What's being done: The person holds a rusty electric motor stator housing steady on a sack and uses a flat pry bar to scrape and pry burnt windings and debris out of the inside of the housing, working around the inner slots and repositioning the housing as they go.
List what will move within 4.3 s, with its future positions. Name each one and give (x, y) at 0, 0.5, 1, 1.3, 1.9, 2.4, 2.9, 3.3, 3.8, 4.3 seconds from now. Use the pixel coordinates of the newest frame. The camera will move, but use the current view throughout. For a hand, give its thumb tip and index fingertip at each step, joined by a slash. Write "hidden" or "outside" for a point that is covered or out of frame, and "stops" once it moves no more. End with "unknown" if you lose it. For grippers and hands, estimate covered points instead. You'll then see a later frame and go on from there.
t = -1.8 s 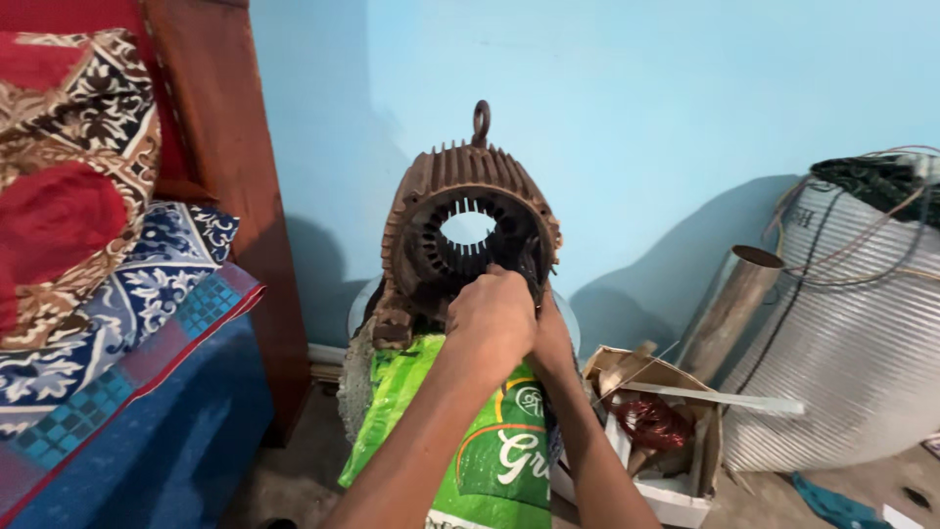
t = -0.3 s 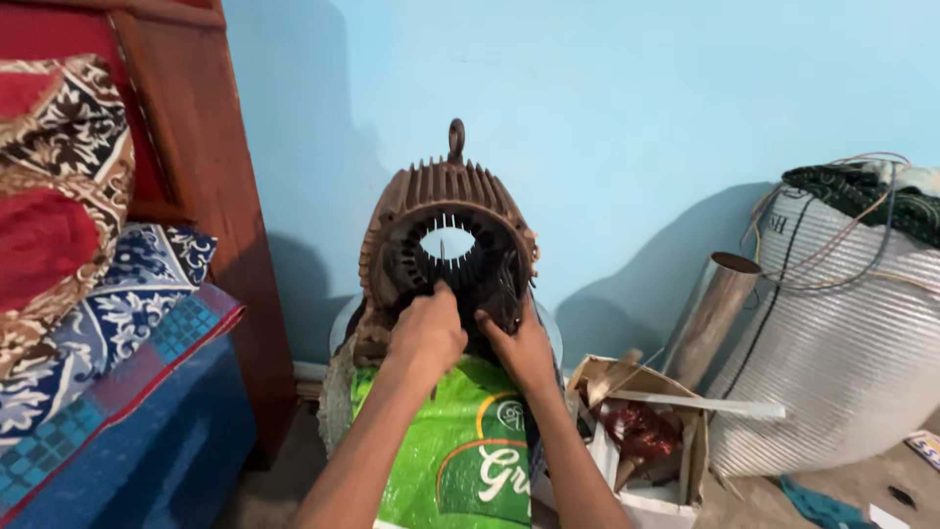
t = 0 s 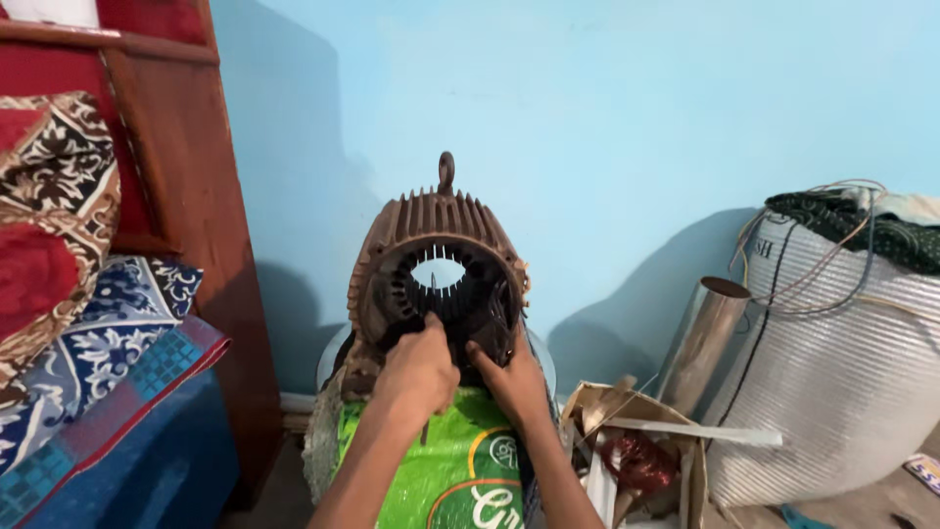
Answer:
flat metal pry bar: (432, 306) (436, 295) (439, 303) (436, 293) (443, 290) (442, 311) (447, 311) (441, 326) (442, 300) (441, 286)
left hand: (444, 358)/(430, 319) (453, 350)/(439, 330) (458, 368)/(438, 331) (467, 350)/(449, 335) (465, 344)/(443, 317) (460, 386)/(438, 326) (467, 367)/(445, 329) (430, 402)/(426, 346) (463, 365)/(442, 328) (469, 345)/(433, 300)

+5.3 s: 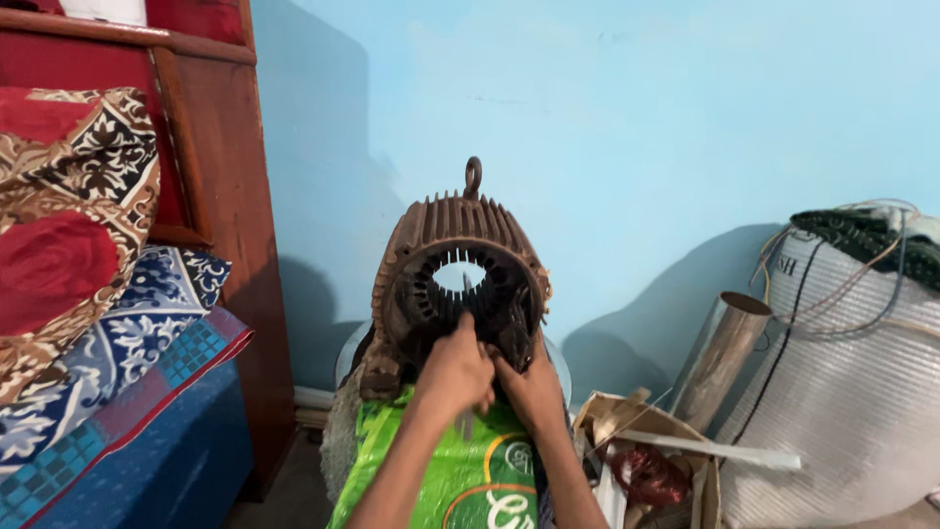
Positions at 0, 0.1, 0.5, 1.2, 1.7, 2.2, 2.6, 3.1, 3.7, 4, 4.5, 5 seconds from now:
flat metal pry bar: (467, 303) (469, 309) (473, 317) (468, 327) (468, 301) (472, 303) (472, 313) (469, 333) (438, 297) (434, 322) (441, 297) (439, 296)
left hand: (481, 352)/(470, 321) (485, 363)/(466, 308) (487, 387)/(468, 320) (479, 395)/(460, 334) (480, 352)/(473, 334) (485, 364)/(477, 339) (485, 387)/(481, 349) (429, 422)/(439, 345) (437, 349)/(435, 324) (426, 372)/(429, 323) (430, 353)/(432, 323) (434, 355)/(435, 314)

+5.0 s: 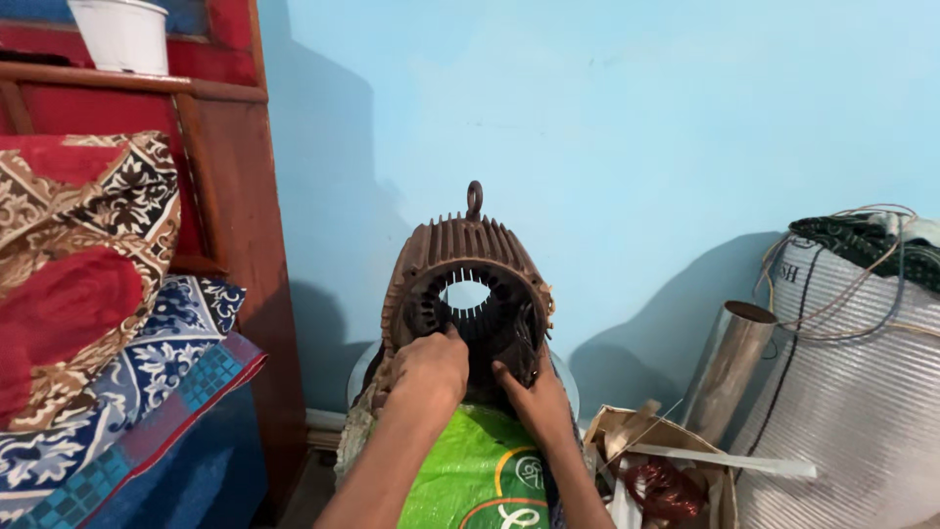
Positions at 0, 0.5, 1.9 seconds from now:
flat metal pry bar: (446, 314) (447, 325) (452, 335)
left hand: (443, 373)/(443, 333) (421, 391)/(434, 345) (445, 393)/(444, 345)

